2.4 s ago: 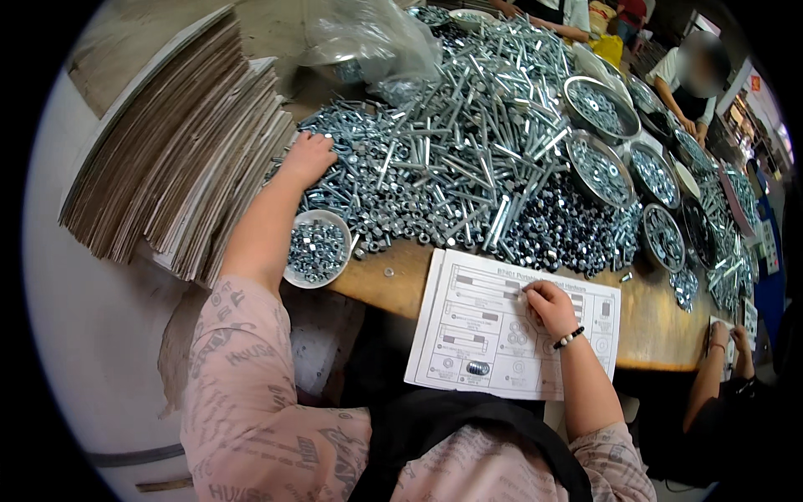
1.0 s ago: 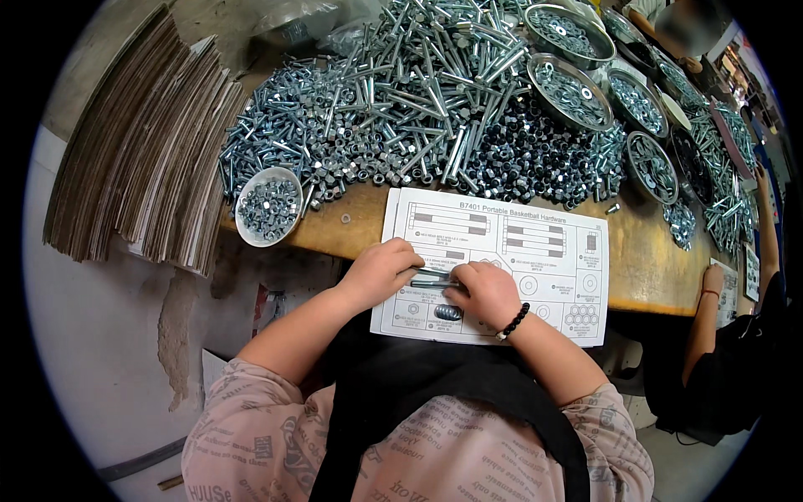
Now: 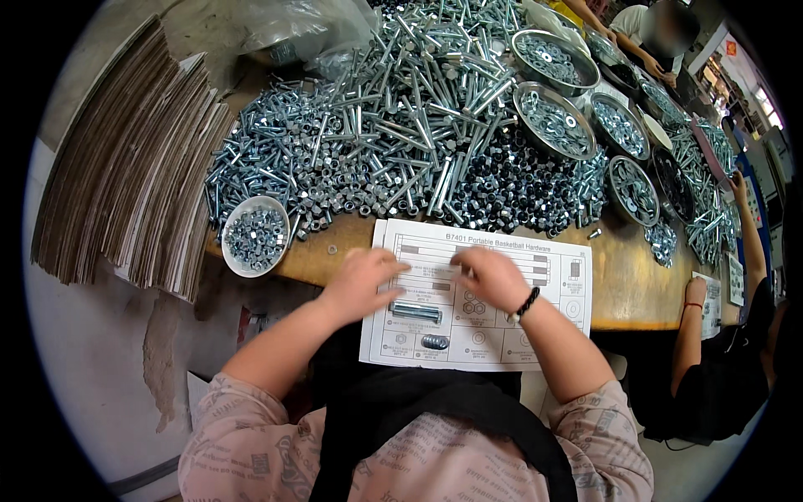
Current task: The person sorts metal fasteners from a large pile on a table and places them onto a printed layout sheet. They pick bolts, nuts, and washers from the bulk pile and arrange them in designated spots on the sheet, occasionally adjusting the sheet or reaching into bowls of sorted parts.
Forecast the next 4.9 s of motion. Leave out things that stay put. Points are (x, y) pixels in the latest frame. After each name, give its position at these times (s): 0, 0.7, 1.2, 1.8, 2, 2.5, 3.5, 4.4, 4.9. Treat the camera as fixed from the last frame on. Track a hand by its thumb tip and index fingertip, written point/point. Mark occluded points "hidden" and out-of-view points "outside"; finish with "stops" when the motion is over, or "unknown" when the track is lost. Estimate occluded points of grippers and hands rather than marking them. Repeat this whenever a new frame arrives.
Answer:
bunch of long silver bolts: hidden hidden (417, 144) (524, 218) (544, 275) (522, 278) (534, 276) stops
long silver bolt: hidden hidden (537, 169) (567, 238) (572, 244) (524, 260) (535, 258) stops
left hand: (398, 291)/(405, 267) (404, 168)/(403, 165) (415, 153)/(418, 135) (491, 220)/(506, 214) (519, 267)/(525, 258) (479, 281)/(487, 256) (505, 283)/(509, 249) (510, 265)/(509, 228) (504, 286)/(514, 252)
right hand: (457, 278)/(455, 264) (445, 192)/(444, 191) (515, 187)/(509, 181) (558, 253)/(549, 249) (559, 259)/(560, 263) (534, 272)/(537, 265) (579, 252)/(557, 237) (571, 230)/(585, 213) (585, 230)/(590, 219)

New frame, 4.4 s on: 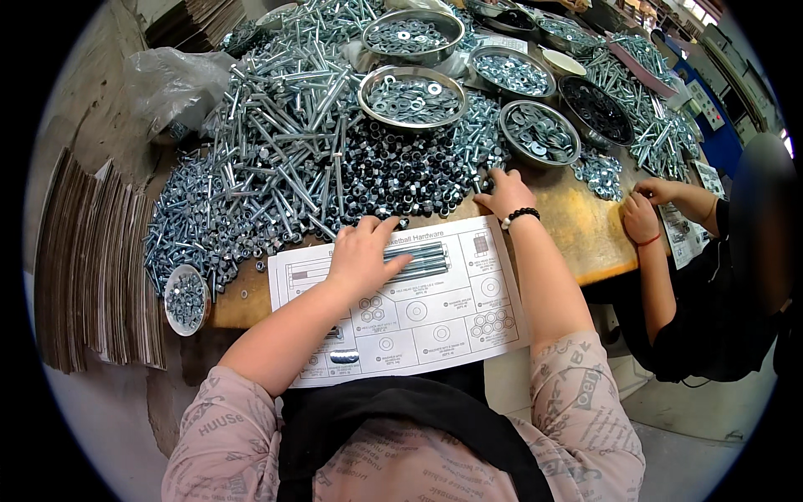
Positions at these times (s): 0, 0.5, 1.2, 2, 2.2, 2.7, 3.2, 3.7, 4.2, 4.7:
short silver bolt: hidden (498, 187) (456, 224) (479, 246) stops
pair of black lock nuts: hidden hidden hidden hidden hidden hidden (456, 197) (453, 197) (467, 312) (481, 327)
pair of black lock nuts: hidden hidden hidden hidden hidden (472, 196) (468, 194) (463, 196) (501, 311) (502, 323)
left hand: (405, 260)/(393, 222) (410, 282)/(409, 245) (464, 234)/(462, 215) (484, 257)/(479, 232) (473, 257)/(467, 231) (423, 219)/(429, 206) (453, 214)/(454, 210) (445, 208)/(447, 202) (463, 320)/(466, 311) (468, 326)/(483, 319)
right hand: (481, 198)/(493, 176) (500, 193)/(502, 179) (481, 229)/(475, 214) (489, 234)/(486, 228) (493, 227)/(493, 217) (473, 205)/(472, 191) (471, 203)/(466, 196) (464, 203)/(462, 192) (504, 317)/(501, 306) (506, 330)/(503, 317)

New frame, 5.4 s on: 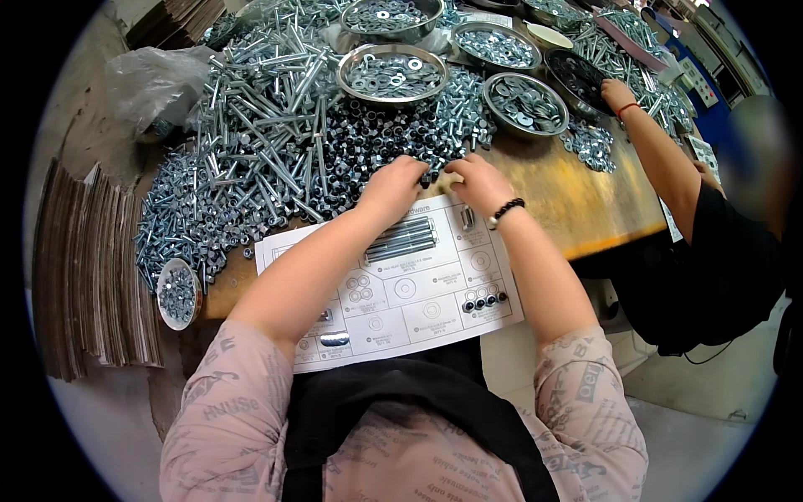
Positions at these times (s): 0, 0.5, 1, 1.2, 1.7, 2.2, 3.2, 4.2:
pair of black lock nuts: hidden (438, 172) (469, 230) (482, 256) (475, 287) stops
pair of black lock nuts: hidden (452, 171) (490, 208) (498, 265) (493, 283) stops
left hand: (418, 187)/(424, 174) (426, 182)/(429, 178) (436, 188)/(435, 185) (477, 262)/(481, 250) (467, 285)/(478, 280) (418, 262)/(434, 251) (283, 283)/(290, 275) (279, 291)/(286, 280)
right hand: (459, 185)/(453, 174) (456, 176)/(455, 171) (490, 216)/(488, 207) (500, 272)/(497, 261) (506, 281)/(496, 275) (526, 222)/(522, 212) (525, 125)/(532, 116) (497, 221)/(497, 217)

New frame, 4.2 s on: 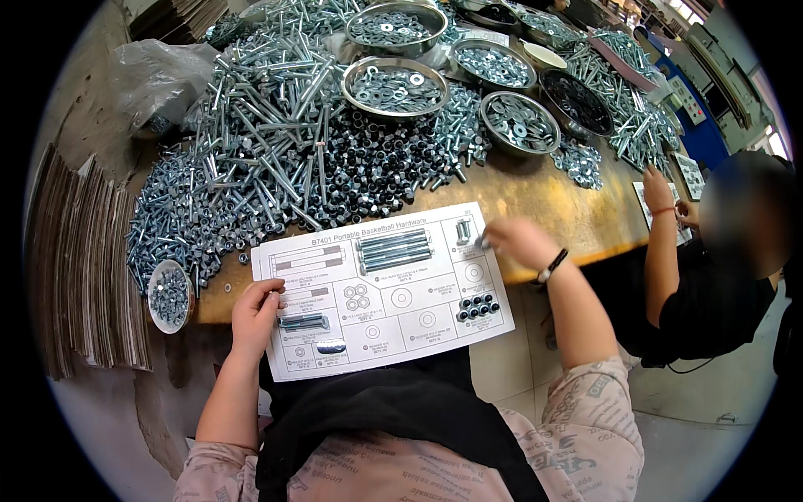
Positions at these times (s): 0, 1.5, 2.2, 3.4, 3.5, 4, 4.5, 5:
flat silver washer: (484, 242) hidden (471, 274) stops
pair of silver hex nuts: hidden hidden (245, 237) (275, 230) (275, 235) (372, 279) (365, 293) (369, 293)
pair of silver hex nuts: hidden hidden hidden (240, 267) (241, 268) (247, 256) (348, 290) (354, 297)
left hand: (275, 297)/(282, 286) (233, 262)/(229, 244) (247, 278)/(232, 251) (246, 273)/(239, 261) (247, 273)/(239, 260) (247, 264)/(245, 250) (348, 305)/(359, 277) (353, 314)/(353, 283)
right hand: (489, 234)/(489, 230) (363, 262)/(363, 250) (255, 249)/(257, 243) (275, 239)/(269, 228) (277, 243)/(271, 232) (373, 289)/(371, 275) (375, 311)/(376, 283) (374, 308)/(372, 285)

